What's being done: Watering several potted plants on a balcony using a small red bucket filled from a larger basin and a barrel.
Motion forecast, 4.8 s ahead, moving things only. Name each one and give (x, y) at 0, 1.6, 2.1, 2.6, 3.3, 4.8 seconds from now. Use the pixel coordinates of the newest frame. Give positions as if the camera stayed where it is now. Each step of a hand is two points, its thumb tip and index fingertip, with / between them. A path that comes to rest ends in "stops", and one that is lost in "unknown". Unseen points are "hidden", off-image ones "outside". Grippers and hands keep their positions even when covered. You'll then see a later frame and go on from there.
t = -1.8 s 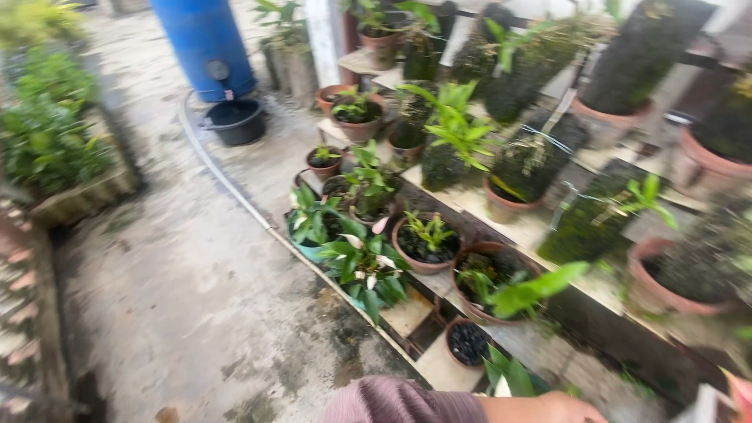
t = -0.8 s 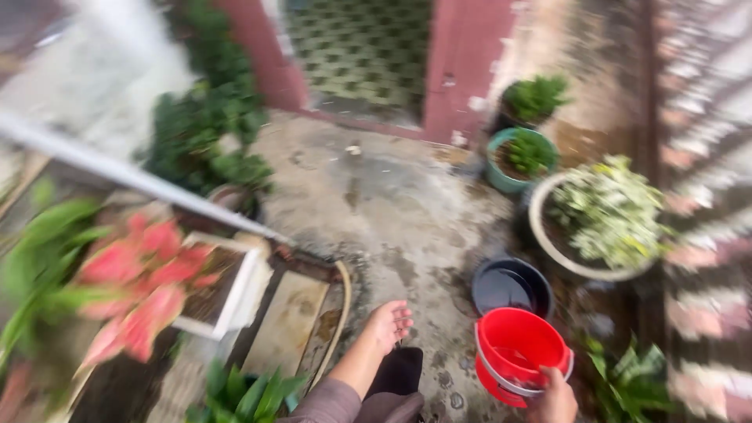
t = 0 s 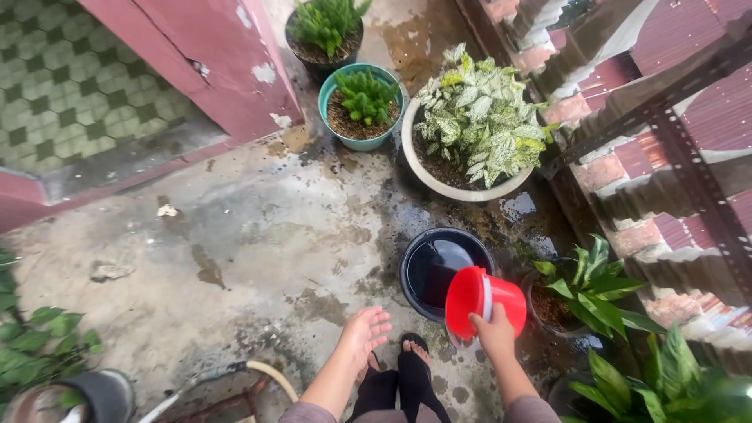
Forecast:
small red bucket: (483, 304) hidden hidden outside outside outside
left hand: (375, 309)/(381, 308) (231, 354)/(240, 346) (76, 410)/(87, 395) outside outside outside

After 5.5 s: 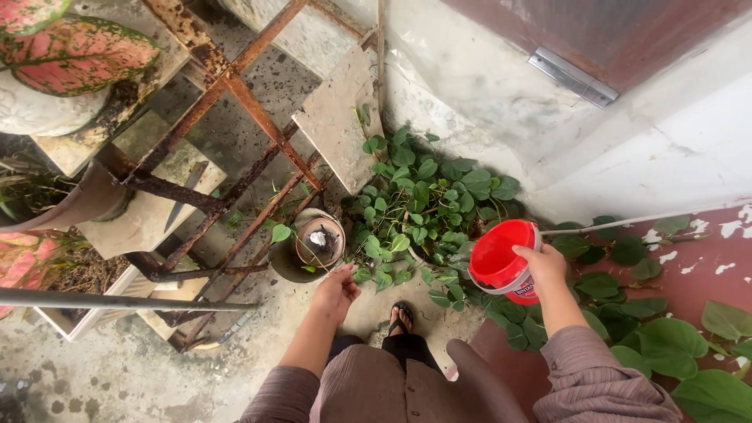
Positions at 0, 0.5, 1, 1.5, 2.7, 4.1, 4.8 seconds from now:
small red bucket: (509, 261) (536, 242) (512, 210) (489, 228) (518, 186) (182, 373) outside
left hand: (347, 271)/(351, 265) (374, 257)/(377, 251) (371, 255)/(373, 248) (387, 248)/(390, 243) (369, 254)/(370, 248) outside/(154, 422) outside
right hand: (517, 244)/(520, 240) (533, 224)/(543, 219) (503, 197)/(517, 207) (481, 221)/(497, 231) (485, 201)/(502, 198) (202, 369)/(203, 351) outside

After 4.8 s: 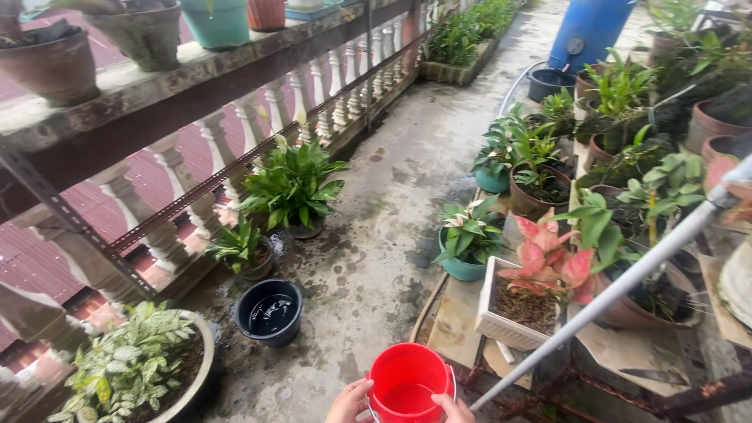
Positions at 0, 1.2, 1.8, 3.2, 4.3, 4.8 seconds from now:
small red bucket: (410, 385) (385, 289) (306, 296) (263, 259) (260, 249) (273, 279)
left hand: (371, 378)/(372, 378) (354, 293)/(350, 290) (273, 303)/(271, 301) (239, 266)/(236, 271) (233, 257)/(232, 261) (254, 316)/(254, 318)
right hand: (438, 393)/(433, 380) (405, 278)/(401, 281) (327, 281)/(326, 288) (277, 247)/(282, 252) (279, 240)/(281, 245) (274, 277)/(279, 276)

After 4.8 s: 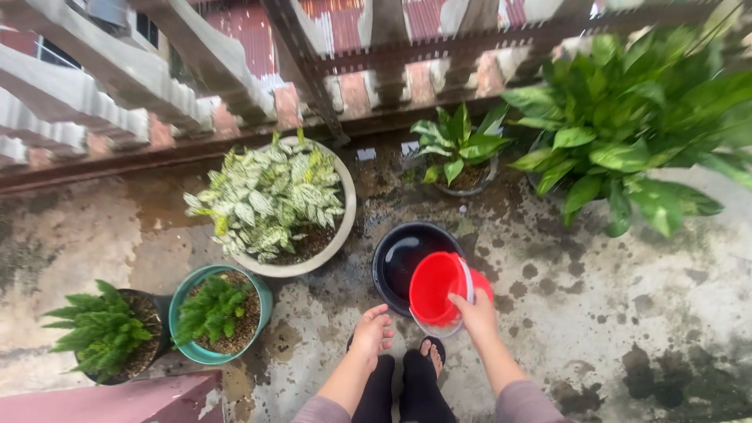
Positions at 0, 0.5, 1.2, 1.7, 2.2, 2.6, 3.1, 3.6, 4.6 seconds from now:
small red bucket: (449, 291) (423, 260) (414, 270) (462, 285) (609, 329) (698, 402) outside outside outside
left hand: (386, 318)/(387, 307) (379, 317)/(381, 309) (367, 306)/(369, 298) (404, 284)/(408, 277) (539, 251)/(539, 254) (653, 314)/(637, 301) outside outside outside
right hand: (452, 294)/(460, 292) (411, 286)/(417, 277) (422, 273)/(427, 270) (490, 313)/(492, 292) (659, 410)/(656, 377) outside outside outside outside

